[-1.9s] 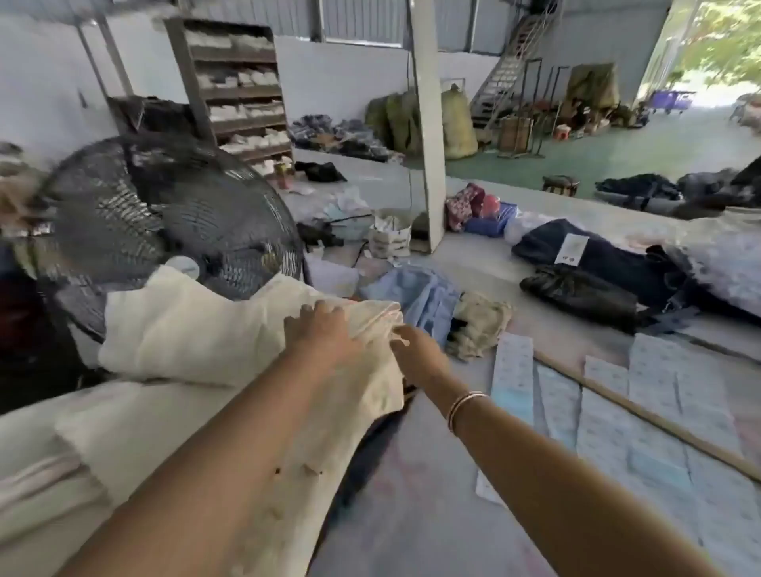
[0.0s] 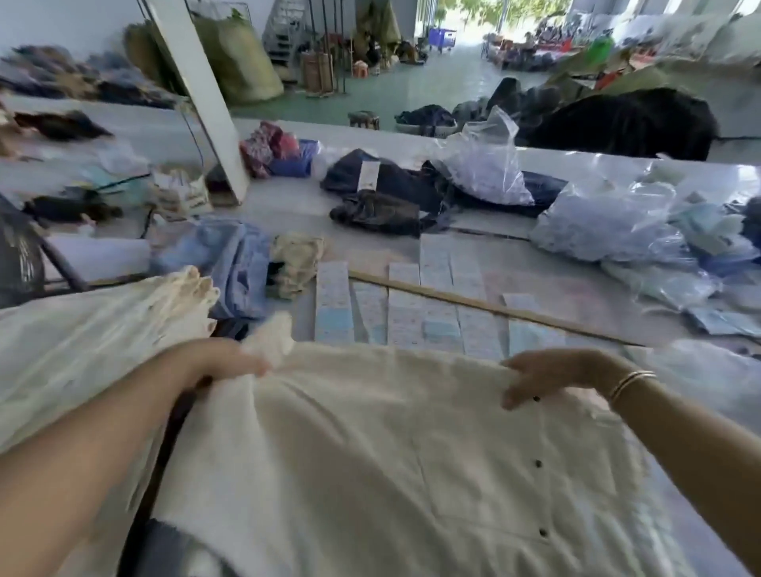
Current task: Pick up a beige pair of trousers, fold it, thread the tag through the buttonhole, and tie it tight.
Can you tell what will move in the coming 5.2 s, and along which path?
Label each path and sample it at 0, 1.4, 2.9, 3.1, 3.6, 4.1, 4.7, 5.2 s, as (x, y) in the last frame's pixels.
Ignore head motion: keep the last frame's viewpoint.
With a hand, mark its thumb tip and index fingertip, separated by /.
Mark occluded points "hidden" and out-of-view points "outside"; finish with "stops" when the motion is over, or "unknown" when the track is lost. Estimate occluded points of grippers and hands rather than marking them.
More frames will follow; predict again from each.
beige trousers: hidden (356, 492) (372, 496) (372, 486) stops
white hang tag: hidden (624, 419) (624, 419) (624, 419) (620, 408) (575, 367) (540, 461) (544, 475)

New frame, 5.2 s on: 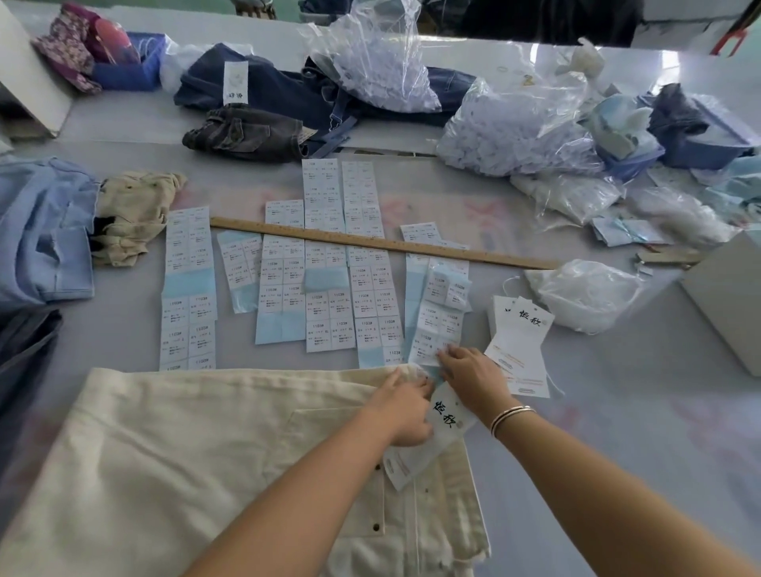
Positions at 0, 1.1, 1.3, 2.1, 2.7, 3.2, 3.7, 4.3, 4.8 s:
white hang tag: (428, 434) (428, 436) (430, 433) (416, 398) (416, 389) (419, 391) (431, 397) (415, 471) (388, 446)
blue-backed sticker sheet: (434, 339) (436, 356) (435, 357) (445, 358) stops
small white sticker label: (426, 350) (441, 340) (455, 315) (418, 396) (414, 390) (416, 393) (430, 399) (410, 470) (384, 449)
thin white tag string: hidden hidden hidden hidden hidden (558, 351) (510, 366) (423, 394) (430, 392)
left hand: (430, 419)/(428, 393) (429, 417)/(436, 385) (427, 412)/(432, 388) (398, 375)/(432, 378) (411, 375)/(423, 374) (415, 371)/(428, 373) (439, 368)/(459, 380) (432, 439)/(440, 451) (394, 422)/(414, 421)
right hand: (442, 364)/(439, 351) (439, 357)/(448, 355) (457, 293)/(462, 298) (414, 413)/(410, 389) (544, 382)/(533, 374) (567, 358)/(566, 369) (450, 445)/(455, 451) (422, 373)/(404, 373) (431, 398)/(419, 397)

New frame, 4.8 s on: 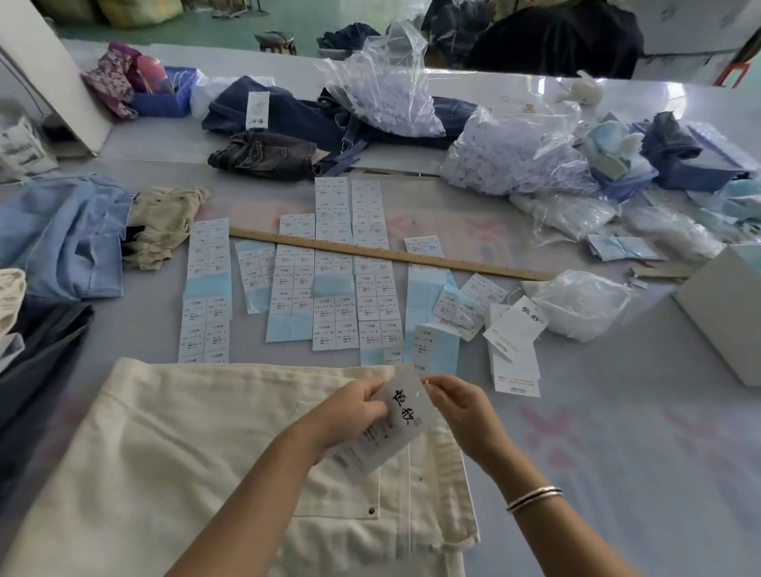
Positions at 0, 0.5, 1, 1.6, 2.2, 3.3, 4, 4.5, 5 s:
white hang tag: (383, 426) (382, 433) (383, 440) (392, 442) (400, 463) (398, 456) (398, 454) (401, 461) (411, 480)
small white sticker label: (379, 432) (377, 436) (380, 445) (391, 446) (400, 464) (396, 461) (397, 459) (399, 466) (411, 483)
thin white tag string: (423, 382) hidden hidden hidden (423, 398) (426, 396) (416, 391) (418, 397) (422, 404)
left hand: (390, 408)/(408, 406) (405, 391)/(407, 398) (405, 399)/(398, 399) (415, 395)/(409, 388) (414, 405)/(423, 401) (412, 394)/(408, 401) (409, 392)/(411, 398) (417, 398)/(415, 404) (416, 408)/(416, 423)
right hand: (424, 388)/(413, 386) (426, 400)/(405, 391) (425, 400)/(400, 392) (417, 394)/(421, 385) (423, 403)/(416, 393) (416, 396)/(399, 407) (415, 397)/(407, 412) (416, 403)/(411, 414) (418, 408)/(417, 417)

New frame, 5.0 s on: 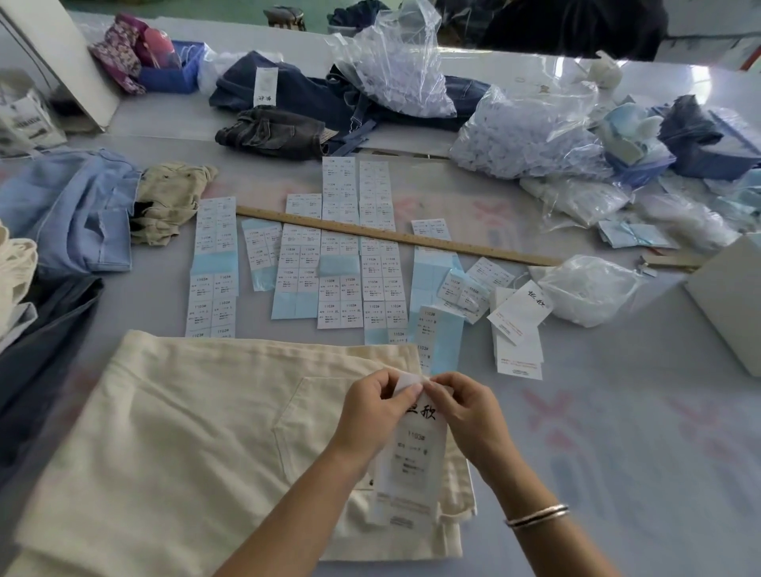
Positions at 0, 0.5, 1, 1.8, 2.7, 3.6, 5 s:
white hang tag: (411, 452) (479, 509) (463, 480) (413, 465) (430, 459) (477, 419) (434, 419)
small white sticker label: (411, 456) (479, 517) (464, 480) (415, 467) (430, 462) hidden hidden
thin white tag string: (424, 381) (478, 432) (436, 398) (426, 390) (427, 384) (444, 365) (422, 388)
left hand: (418, 384)/(418, 398) (462, 438)/(463, 458) (434, 388)/(425, 381) (422, 384)/(430, 374) (411, 376)/(411, 377) (432, 354)/(438, 349) (408, 382)/(410, 380)
right hand: (420, 384)/(419, 393) (483, 411)/(474, 425) (440, 397)/(438, 409) (426, 387)/(416, 393) (456, 396)/(444, 402) (462, 384)/(448, 358) (442, 422)/(437, 418)

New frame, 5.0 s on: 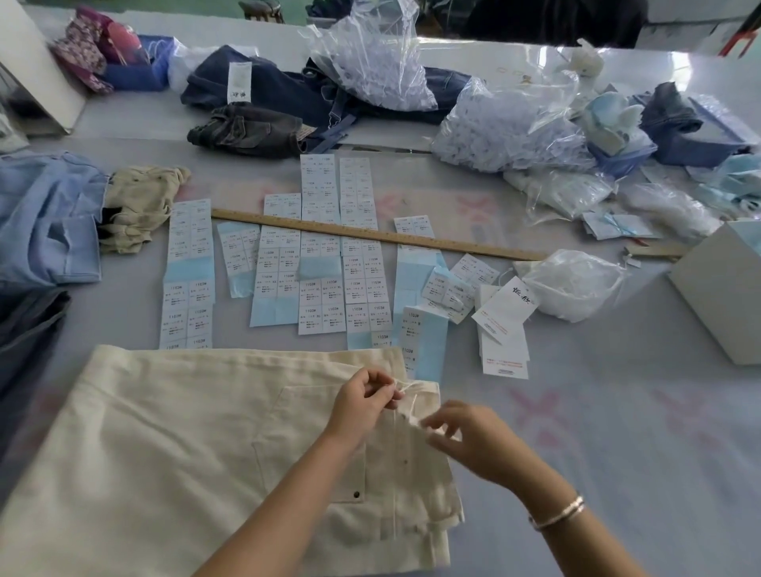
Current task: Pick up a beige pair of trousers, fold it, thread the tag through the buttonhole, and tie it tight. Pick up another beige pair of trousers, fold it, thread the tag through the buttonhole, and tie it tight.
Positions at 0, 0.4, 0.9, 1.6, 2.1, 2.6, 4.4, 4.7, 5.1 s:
beige trousers: (238, 458) (238, 458) (238, 458) (238, 458) (238, 458) (238, 458) hidden hidden (565, 426)
white hang tag: (419, 426) (440, 466) (428, 459) (445, 447) (445, 454) (438, 459) outside hidden hidden
thin white tag string: (405, 394) (406, 392) (404, 397) (417, 383) (417, 381) (415, 384) hidden hidden hidden
left hand: (391, 388)/(393, 387) (391, 391)/(393, 389) (395, 398)/(397, 393) (410, 380)/(410, 375) (410, 381)/(409, 375) (410, 383)/(409, 378) outside/(108, 298) (344, 134)/(400, 174) (374, 203)/(400, 214)
right hand: (427, 429)/(422, 424) (421, 424)/(415, 413) (412, 414)/(406, 418) (424, 377)/(414, 381) (423, 376)/(413, 382) (421, 379)/(412, 383) (110, 308)/(65, 242) unknown

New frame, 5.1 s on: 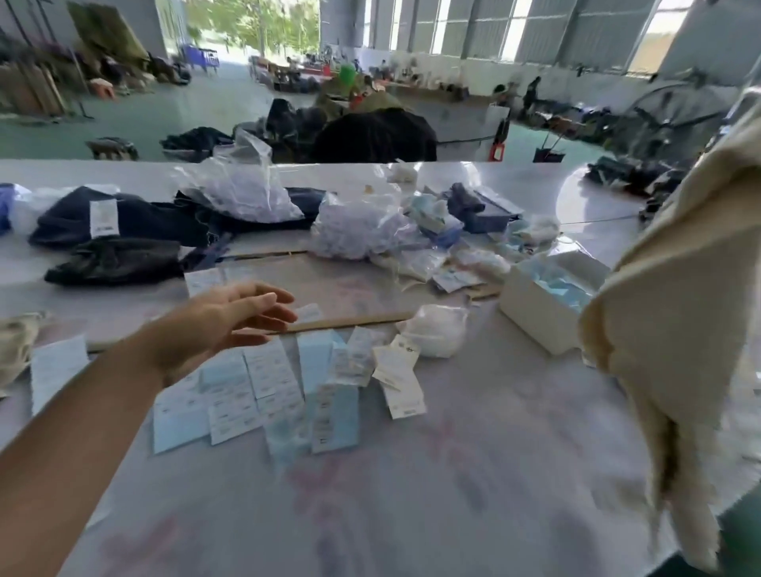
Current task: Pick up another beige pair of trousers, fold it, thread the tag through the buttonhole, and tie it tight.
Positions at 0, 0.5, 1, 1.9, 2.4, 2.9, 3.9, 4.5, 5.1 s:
beige trousers: (409, 397) (486, 343) stops
left hand: (272, 302)/(292, 306) (135, 372)/(155, 374) outside unknown

